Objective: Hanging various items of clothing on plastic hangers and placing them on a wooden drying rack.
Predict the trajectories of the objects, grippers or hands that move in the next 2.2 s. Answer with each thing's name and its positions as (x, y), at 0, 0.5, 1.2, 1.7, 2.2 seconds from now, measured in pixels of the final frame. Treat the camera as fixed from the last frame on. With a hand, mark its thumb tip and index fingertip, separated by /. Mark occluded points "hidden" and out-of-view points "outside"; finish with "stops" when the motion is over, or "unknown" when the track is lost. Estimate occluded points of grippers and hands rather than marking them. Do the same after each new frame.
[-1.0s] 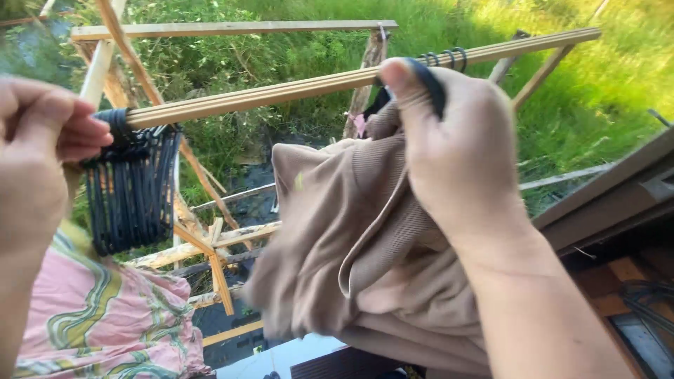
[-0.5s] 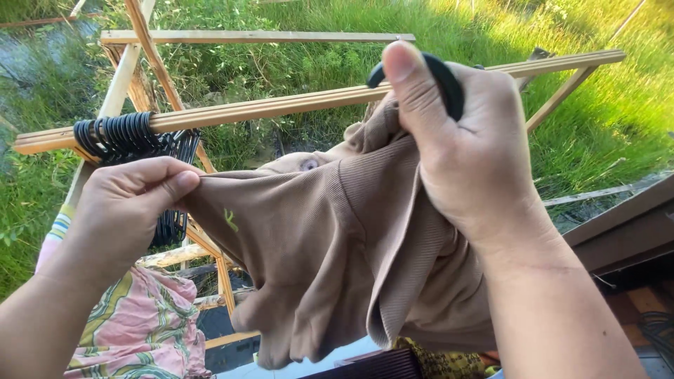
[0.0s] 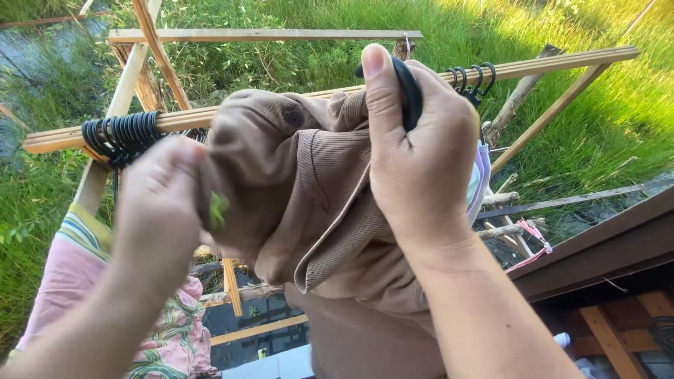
brown polo shirt: (316, 211) (318, 198) (334, 194) (303, 181) (248, 119)
dark plastic hanger: (408, 93) (490, 66) hidden hidden hidden
left hand: (197, 146)/(216, 174) (164, 130)/(159, 126) (91, 163)/(91, 153) (200, 148)/(225, 152) (106, 65)/(146, 75)
right hand: (365, 60)/(374, 114) (452, 40)/(429, 119) (593, 6)/(530, 93) (516, 68)/outside (358, 132)/(355, 139)

